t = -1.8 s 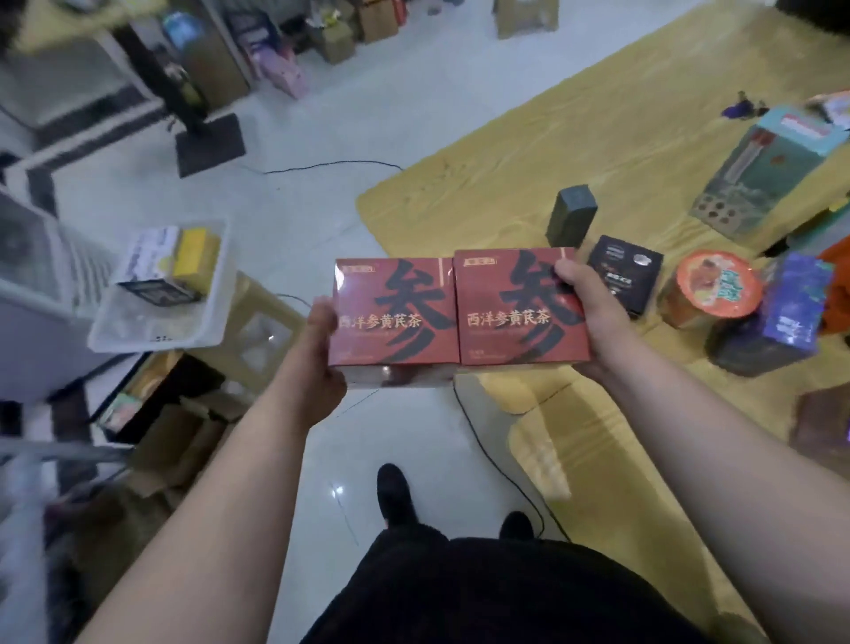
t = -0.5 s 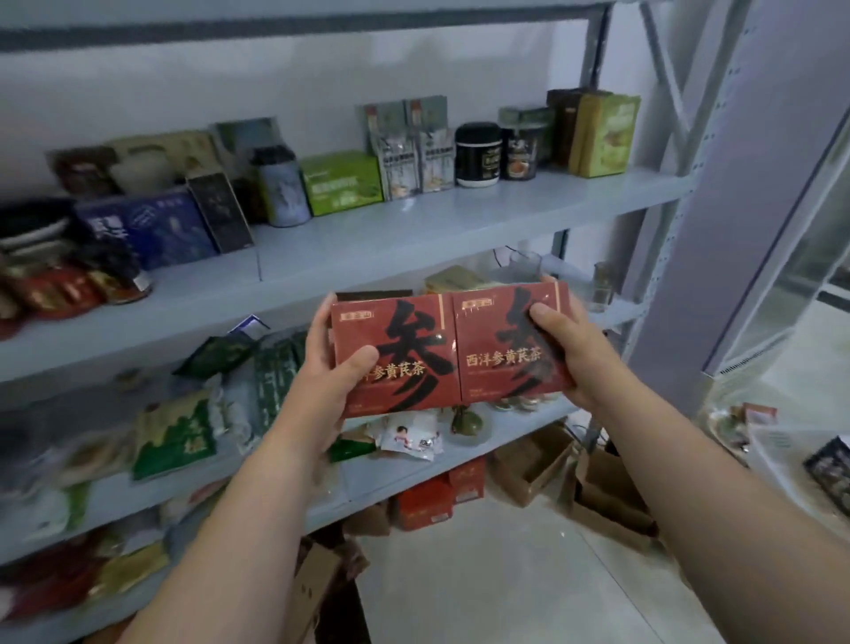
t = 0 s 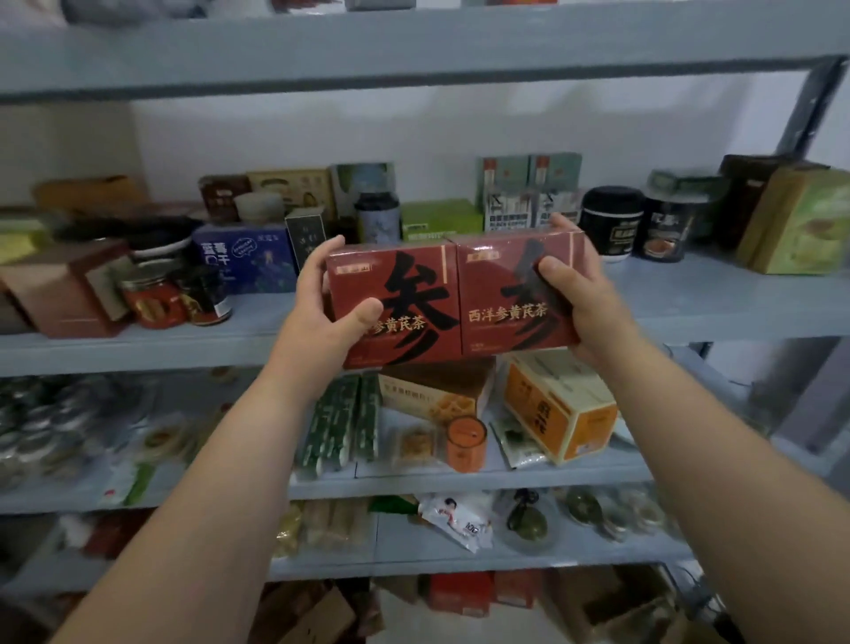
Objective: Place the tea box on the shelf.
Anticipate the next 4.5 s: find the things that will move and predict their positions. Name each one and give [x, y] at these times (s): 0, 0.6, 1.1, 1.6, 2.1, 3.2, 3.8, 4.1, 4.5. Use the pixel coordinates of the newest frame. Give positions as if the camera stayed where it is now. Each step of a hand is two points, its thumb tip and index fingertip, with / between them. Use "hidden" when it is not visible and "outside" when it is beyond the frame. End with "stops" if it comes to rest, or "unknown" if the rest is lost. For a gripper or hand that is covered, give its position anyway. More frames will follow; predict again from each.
red ginseng tea box: [394, 304] [395, 272] [381, 256] [382, 251] [444, 250] [508, 238] [499, 249] stops
red ginseng tea box: [519, 292] [471, 260] [452, 247] [449, 247] [513, 248] [577, 237] [570, 246] stops
left hand: [381, 294]/[341, 236] [389, 299]/[382, 246] [375, 288]/[366, 234] [386, 284]/[375, 234] [446, 292]/[441, 238] [521, 281]/[521, 228] [602, 426]/[633, 376] outside/[811, 621] unknown
right hand: [537, 262]/[550, 221] [477, 271]/[488, 230] [472, 275]/[470, 222] [466, 282]/[465, 226] [529, 273]/[546, 224] [594, 267]/[609, 211] [652, 445]/[682, 404] outside unknown

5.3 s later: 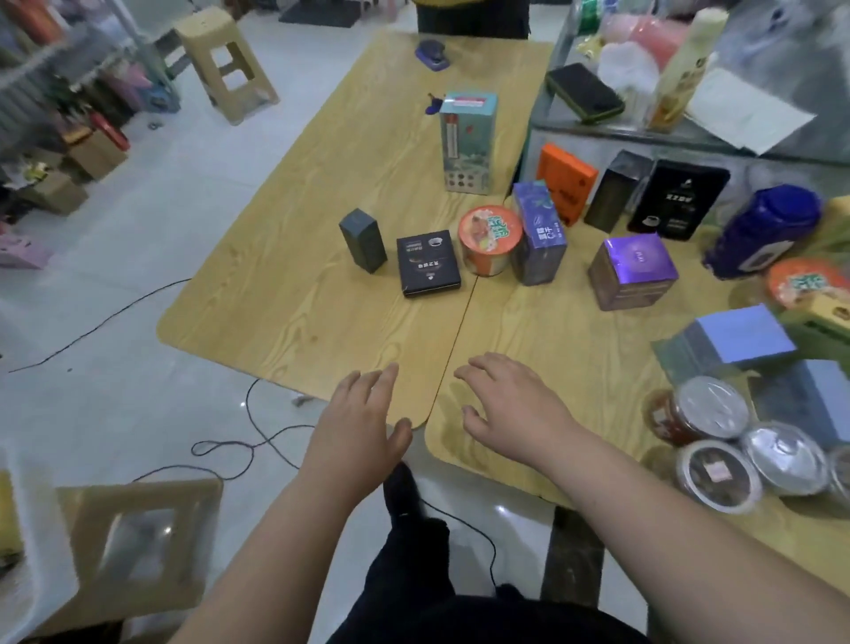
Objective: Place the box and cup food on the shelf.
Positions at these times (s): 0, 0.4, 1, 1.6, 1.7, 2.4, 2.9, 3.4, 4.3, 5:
small dark green box: [363, 240] [363, 240] [366, 232] [373, 323] [361, 346] outside hidden hidden hidden hidden
orange instant noodle cup: [489, 239] [489, 239] [483, 233] [435, 317] [428, 337] outside hidden hidden hidden hidden
left hand: [403, 419]/[387, 363] [363, 278]/[353, 233] [363, 228]/[357, 200] [348, 295]/[360, 300] [353, 320]/[350, 326] outside unknown
right hand: [467, 404]/[461, 365] [453, 280]/[479, 233] [454, 248]/[486, 239] [436, 296]/[449, 283] [438, 317]/[440, 296] outside unknown

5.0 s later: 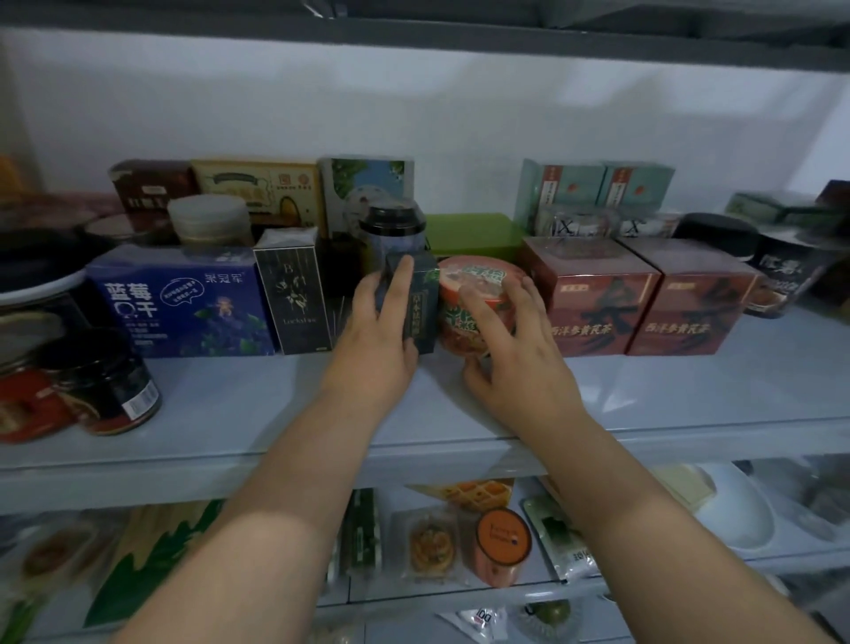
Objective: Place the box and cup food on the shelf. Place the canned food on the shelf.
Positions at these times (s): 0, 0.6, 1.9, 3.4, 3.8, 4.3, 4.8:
left hand: [408, 339]/[402, 255] [424, 352]/[408, 260] unknown

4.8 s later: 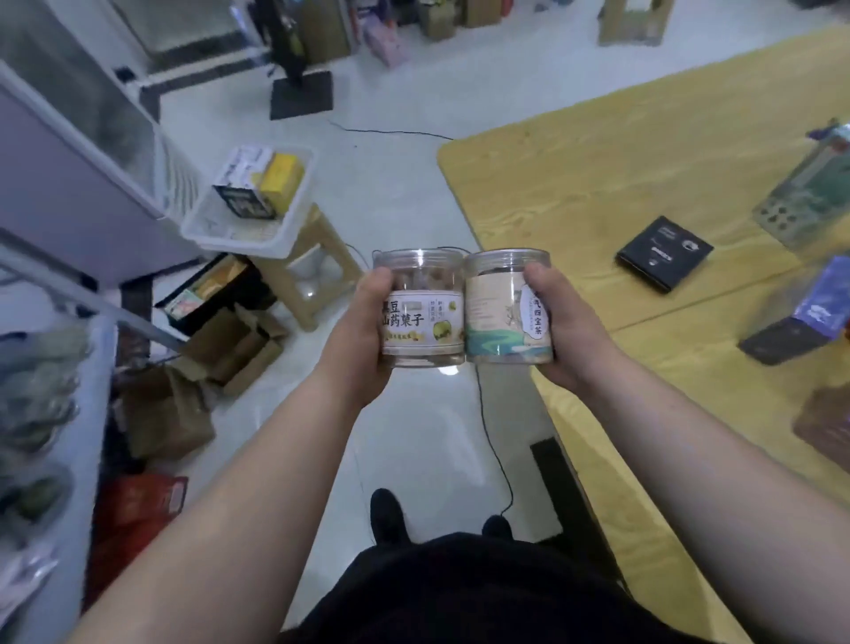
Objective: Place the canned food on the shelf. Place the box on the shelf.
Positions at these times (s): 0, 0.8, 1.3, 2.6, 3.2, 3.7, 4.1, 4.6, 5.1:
clear jar with white label: [421, 308] outside hidden hidden hidden hidden hidden hidden hidden
clear jar with beige and teal label: [509, 307] outside hidden hidden hidden hidden hidden hidden hidden
left hand: [392, 270]/[424, 282] outside unknown
right hand: [507, 269]/[494, 278] outside unknown

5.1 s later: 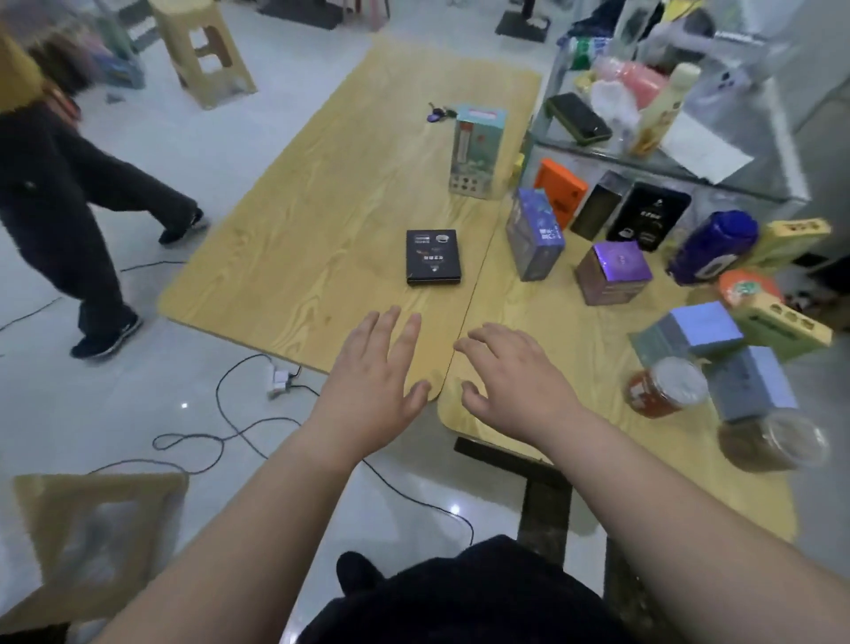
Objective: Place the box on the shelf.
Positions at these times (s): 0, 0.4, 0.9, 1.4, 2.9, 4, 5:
blue dried blueberry box: [534, 234] [534, 234] [534, 234] [529, 264] [217, 510] hidden hidden
shiny purple box: [612, 272] [612, 272] [612, 272] [607, 288] [309, 377] hidden hidden
left hand: [425, 382]/[407, 325] [482, 354]/[487, 297] [515, 249]/[556, 212] [543, 275]/[544, 243] [80, 583]/[126, 542] unknown
right hand: [471, 388]/[467, 351] [538, 377]/[541, 354] [598, 288]/[639, 262] [587, 309]/[622, 285] [317, 355]/[287, 354] unknown

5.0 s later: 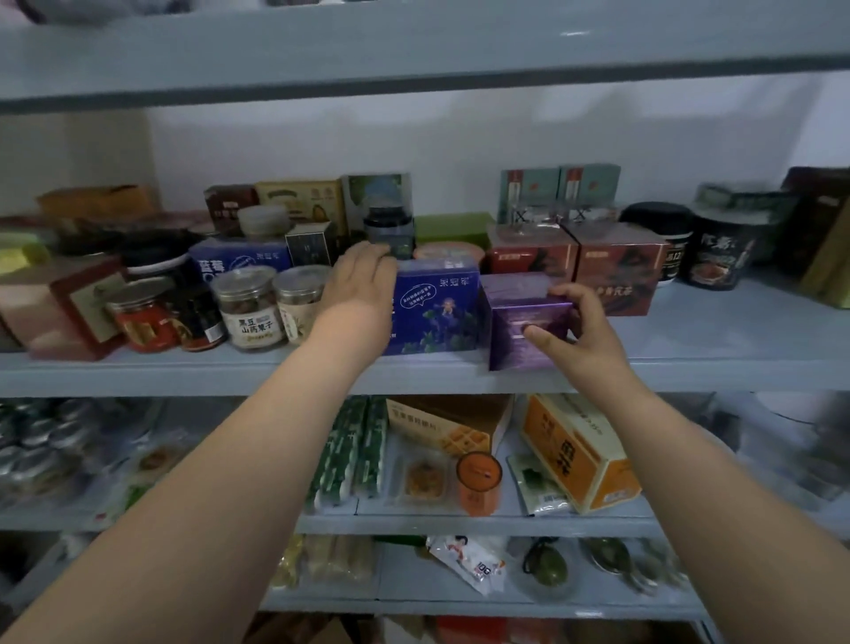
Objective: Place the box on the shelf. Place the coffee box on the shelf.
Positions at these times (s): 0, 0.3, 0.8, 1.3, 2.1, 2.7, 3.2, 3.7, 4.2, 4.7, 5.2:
shiny purple box: [525, 321] [514, 318] [512, 312] [511, 309] [511, 312] hidden hidden hidden hidden hidden hidden
left hand: [386, 304]/[391, 251] [403, 319]/[403, 257] [406, 323]/[398, 258] [415, 333]/[394, 256] [637, 479]/[647, 404] outside unknown
right hand: [528, 331]/[551, 295] [512, 339]/[539, 292] [508, 334]/[535, 285] [503, 329]/[534, 274] [675, 501]/[705, 440] outside unknown

